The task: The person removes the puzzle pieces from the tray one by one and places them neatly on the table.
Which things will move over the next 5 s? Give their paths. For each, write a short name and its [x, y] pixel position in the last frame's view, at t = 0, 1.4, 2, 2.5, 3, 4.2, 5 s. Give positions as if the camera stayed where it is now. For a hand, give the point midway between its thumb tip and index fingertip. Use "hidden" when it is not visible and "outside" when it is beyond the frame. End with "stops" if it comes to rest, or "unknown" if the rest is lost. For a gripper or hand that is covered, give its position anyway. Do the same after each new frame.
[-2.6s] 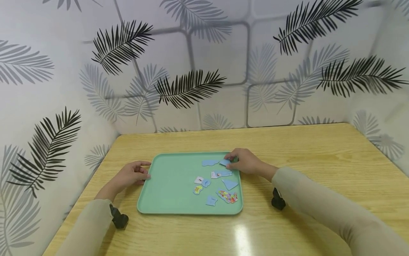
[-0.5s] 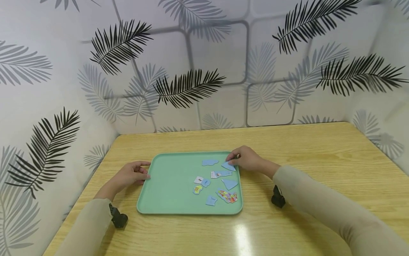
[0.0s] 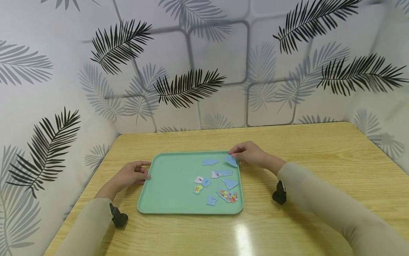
triangular blue puzzle piece: [231, 161] [247, 150] [253, 142] [255, 139] stops
right hand: [230, 153] [246, 147] [253, 140] [255, 137] stops

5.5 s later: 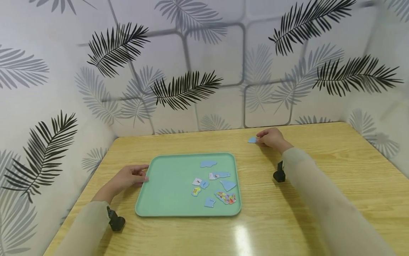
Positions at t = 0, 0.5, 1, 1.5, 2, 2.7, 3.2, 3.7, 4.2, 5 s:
right hand: [254, 138] [252, 138] [243, 141] [233, 144] [220, 152] [215, 158] [211, 160] [209, 161] stops

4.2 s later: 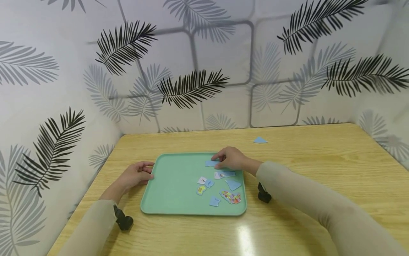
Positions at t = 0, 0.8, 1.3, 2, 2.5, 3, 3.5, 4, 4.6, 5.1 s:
oblong blue puzzle piece: [213, 164] [212, 163] [214, 162] [229, 151] [246, 146] [257, 147] stops
right hand: [214, 161] [213, 161] [215, 160] [229, 150] [245, 145] [255, 146] stops

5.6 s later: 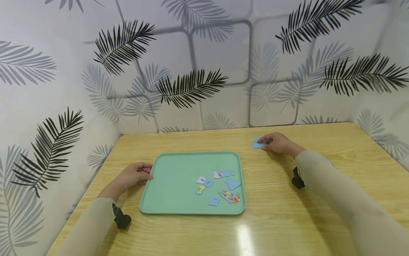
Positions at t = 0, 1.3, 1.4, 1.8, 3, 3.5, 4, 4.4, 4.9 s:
right hand: [256, 144] [256, 140] [256, 140] [252, 144] [231, 161] [227, 166] [224, 170] stops

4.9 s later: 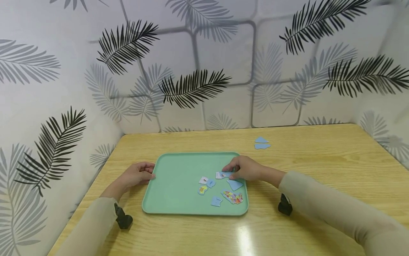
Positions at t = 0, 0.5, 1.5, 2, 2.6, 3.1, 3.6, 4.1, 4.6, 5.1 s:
long blue and white puzzle piece: [225, 175] [225, 174] [232, 165] [243, 160] [258, 154] [265, 152] stops
right hand: [226, 171] [226, 171] [233, 163] [242, 158] [256, 153] [262, 150] stops

